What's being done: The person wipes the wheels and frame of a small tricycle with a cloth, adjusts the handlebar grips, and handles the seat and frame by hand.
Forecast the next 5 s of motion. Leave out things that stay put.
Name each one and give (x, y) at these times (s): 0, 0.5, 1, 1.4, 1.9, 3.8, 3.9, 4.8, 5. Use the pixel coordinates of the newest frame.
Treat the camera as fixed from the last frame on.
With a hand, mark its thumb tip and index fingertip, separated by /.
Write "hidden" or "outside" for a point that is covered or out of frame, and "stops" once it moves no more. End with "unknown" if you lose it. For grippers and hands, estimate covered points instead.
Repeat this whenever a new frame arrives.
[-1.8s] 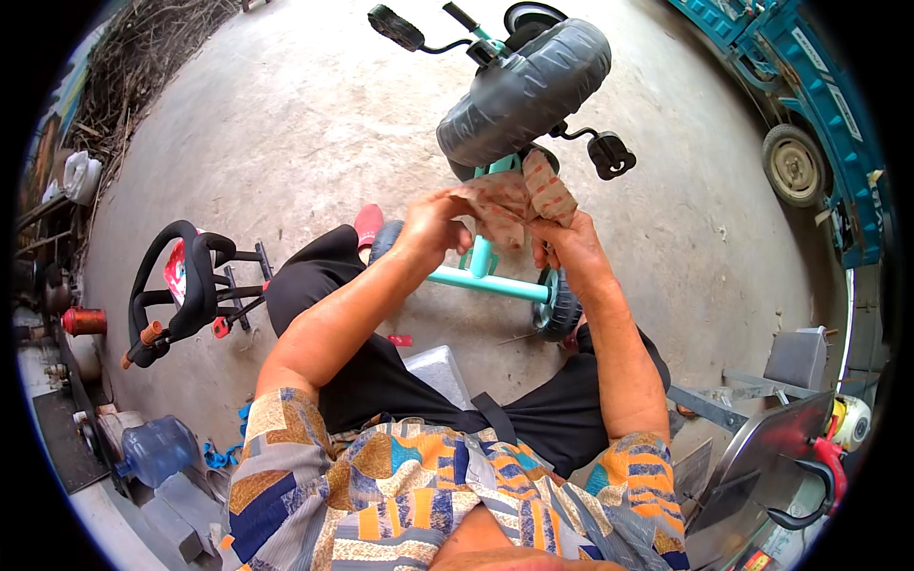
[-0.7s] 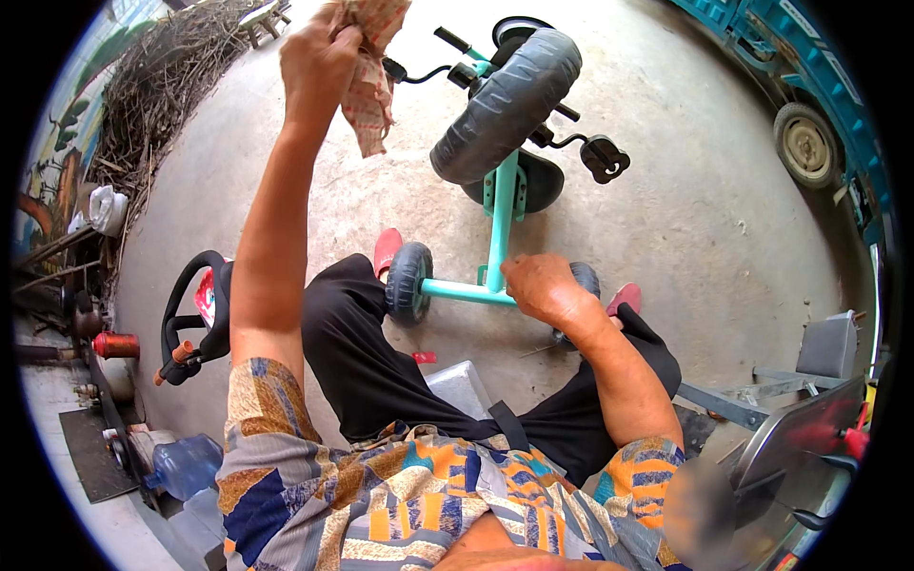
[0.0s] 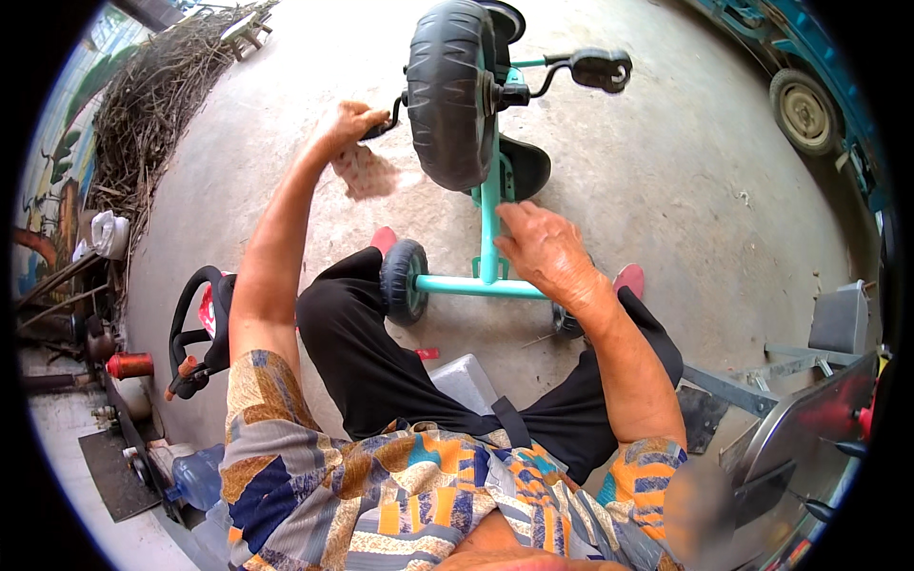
beige cloth with red pattern: (364, 168) (385, 189) (384, 188) (387, 184) (386, 199) (339, 147) (340, 140) (369, 151) (367, 136)
small mint-green tricycle: (490, 166) (489, 175) (479, 184) (484, 187) (486, 185) (475, 194) (473, 193) (479, 198) (481, 198)
left hand: (382, 116)/(375, 122) (394, 134)/(392, 139) (394, 154)/(406, 146) (390, 149)/(397, 154) (378, 147)/(396, 156) (300, 120)/(314, 121) (313, 118)/(326, 117) (329, 127)/(350, 123) (341, 119)/(362, 104)
right hand: (504, 241)/(510, 221) (480, 202)/(505, 149) (475, 192)/(504, 159) (475, 186)/(505, 155) (472, 187)/(502, 157) (459, 192)/(484, 168) (459, 192)/(483, 169) (458, 185)/(486, 164) (464, 184)/(491, 165)

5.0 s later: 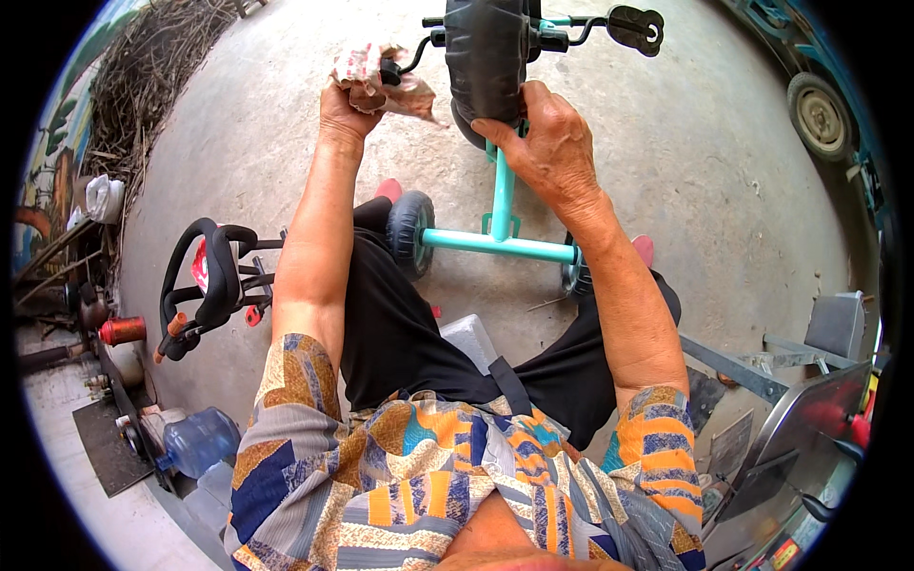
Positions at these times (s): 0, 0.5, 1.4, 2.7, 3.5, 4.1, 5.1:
beige cloth with red pattern: (378, 81) (349, 87) (326, 100) (435, 179) (459, 196) (440, 220) (524, 224)
left hand: (352, 63)/(376, 48) (308, 59)/(326, 59) (295, 86)/(287, 83) (433, 112)/(435, 99) (429, 185)/(443, 158) (424, 179)/(433, 167) (405, 167)/(401, 154)
right hand: (488, 127)/(519, 110) (477, 119)/(511, 101) (480, 121)/(509, 100) (443, 166)/(446, 166) (486, 153)/(471, 156) (452, 219)/(444, 202) (539, 227)/(533, 215)

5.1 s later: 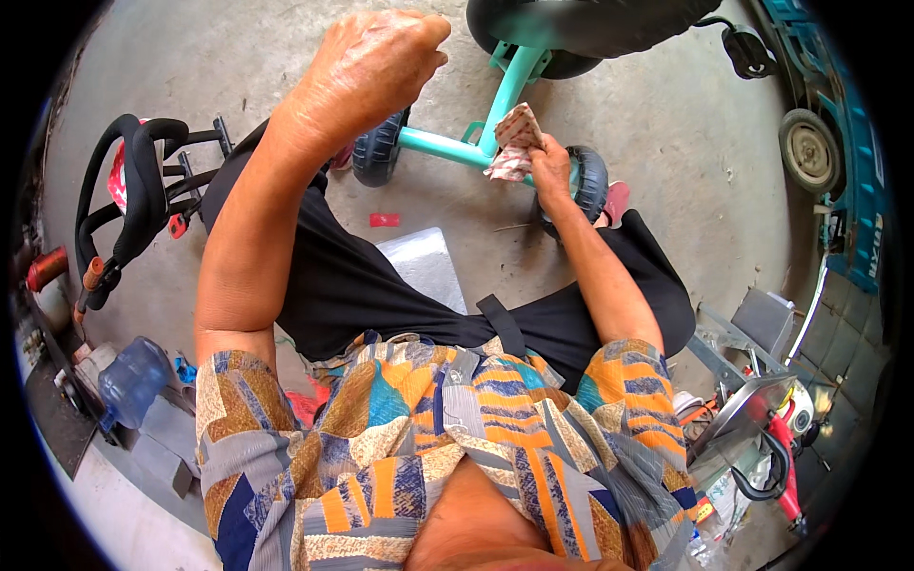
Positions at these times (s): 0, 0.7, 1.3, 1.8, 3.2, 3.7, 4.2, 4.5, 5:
beige cloth with red pattern: (514, 141) (502, 127) (490, 75) (486, 120) (479, 145) (440, 145) (532, 168) (490, 154) (503, 93)
left hand: (434, 54)/(431, 36) (437, 47)/(435, 27) (427, 52)/(421, 34) (445, 56)/(439, 43) (434, 60)/(429, 46) (442, 65)/(441, 52) (451, 76)/(443, 64) (439, 86)/(432, 71) (429, 90)/(426, 79)
right hand: (531, 149)/(526, 134) (509, 150)/(511, 145) (510, 93)/(502, 84) (511, 130)/(500, 122) (473, 160)/(473, 149) (430, 154)/(423, 139) (534, 180)/(535, 170) (492, 161)/(497, 153) (525, 75)/(540, 69)

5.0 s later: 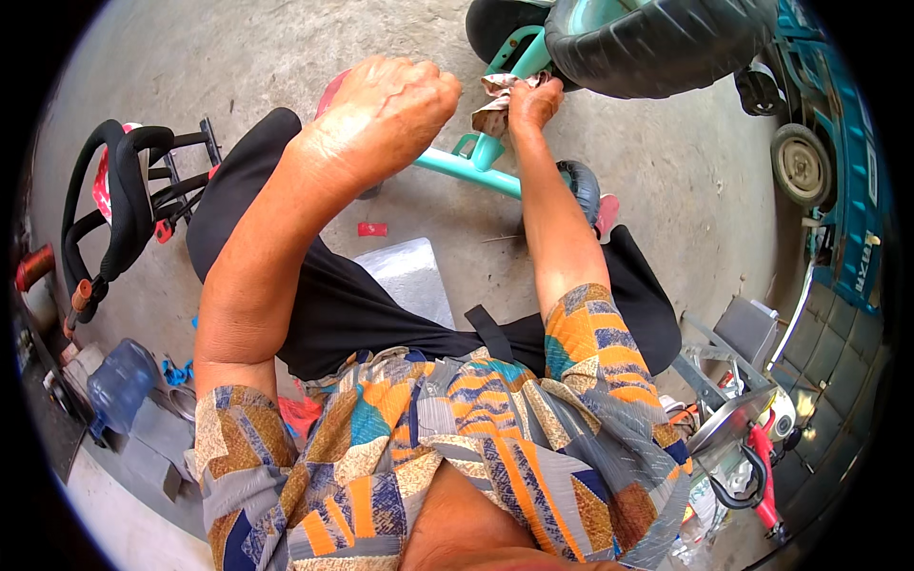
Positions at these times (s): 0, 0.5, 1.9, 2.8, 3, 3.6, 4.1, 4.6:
beige cloth with red pattern: (497, 103) (474, 177) (539, 197) (443, 142) (469, 163) (512, 172) (431, 145) (466, 164)
left hand: (425, 110)/(423, 98) (444, 118)/(442, 104) (535, 179)/(558, 157) (439, 174)/(441, 156) (463, 183)/(467, 170) (527, 199)/(537, 187) (426, 166)/(446, 151) (472, 189)/(470, 164)
right hand: (520, 86)/(536, 79) (480, 155)/(498, 148) (556, 204)/(543, 187) (649, 240)/(655, 240) (650, 242)/(655, 240) (638, 231)/(642, 227) (636, 233)/(635, 234) (628, 229)/(628, 224)

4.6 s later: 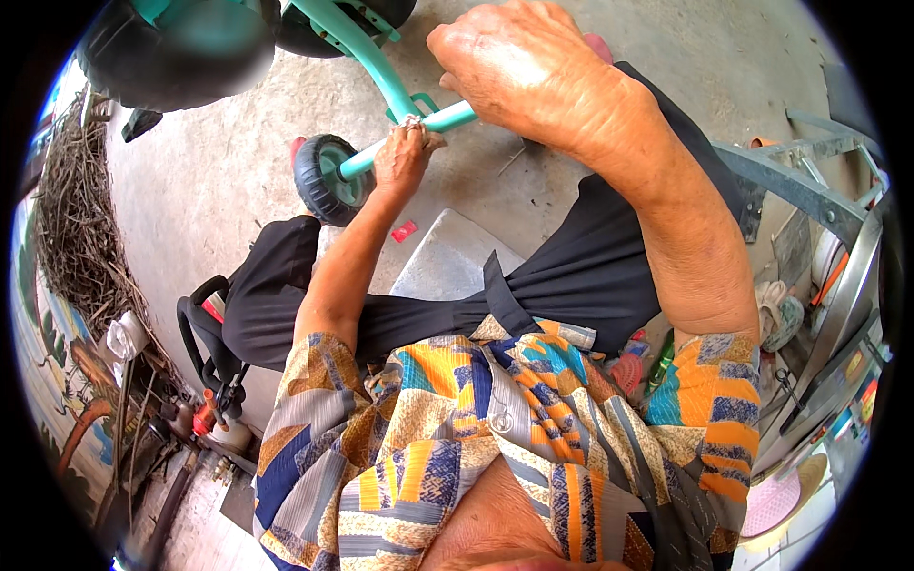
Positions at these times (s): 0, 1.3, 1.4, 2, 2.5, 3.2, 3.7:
beige cloth with red pattern: (416, 131) (363, 157) (366, 159) (452, 114) (428, 142) (404, 143) (389, 144)
left hand: (439, 145)/(419, 128) (381, 163)/(362, 156) (377, 162)/(360, 157) (452, 134)/(451, 115) (428, 151)/(427, 136) (361, 160)/(356, 153) (392, 151)/(385, 142)
right hand: (469, 78)/(471, 71) (464, 70)/(465, 63) (469, 71)/(470, 63) (448, 72)/(448, 66) (443, 82)/(447, 73) (449, 69)/(449, 59) (458, 66)/(458, 58)

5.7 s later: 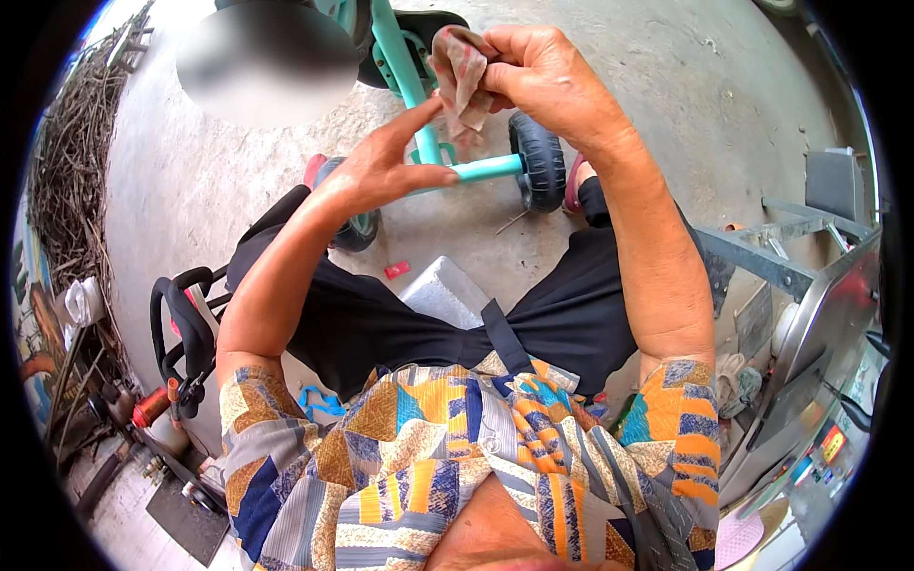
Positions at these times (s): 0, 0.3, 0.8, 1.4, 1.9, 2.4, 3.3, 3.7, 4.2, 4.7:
beige cloth with red pattern: (463, 79) (449, 85) (435, 157) (447, 125) (425, 88) (379, 20) (372, 26) (371, 20) (368, 27) (372, 14)
small mint-green tricycle: (391, 43) (391, 43) (391, 43) (391, 43) (391, 43) (391, 43) (401, 69) stops
left hand: (448, 175)/(439, 108) (444, 124)/(456, 113) (413, 123)/(425, 116) (397, 119)/(401, 110) (420, 132)/(416, 123) (325, 76)/(262, 61) (345, 71)/(296, 59) (331, 55)/(295, 49) (340, 70)/(308, 59) (337, 68)/(305, 47)
right hand: (484, 76)/(466, 64) (468, 26)/(461, 13) (447, 146)/(433, 124) (465, 121)/(454, 102) (445, 75)/(423, 87) (387, 4)/(368, 1) (381, 10)/(362, 37) (369, 28)/(367, 15) (364, 15)/(347, 34) (368, 26)/(366, 18)

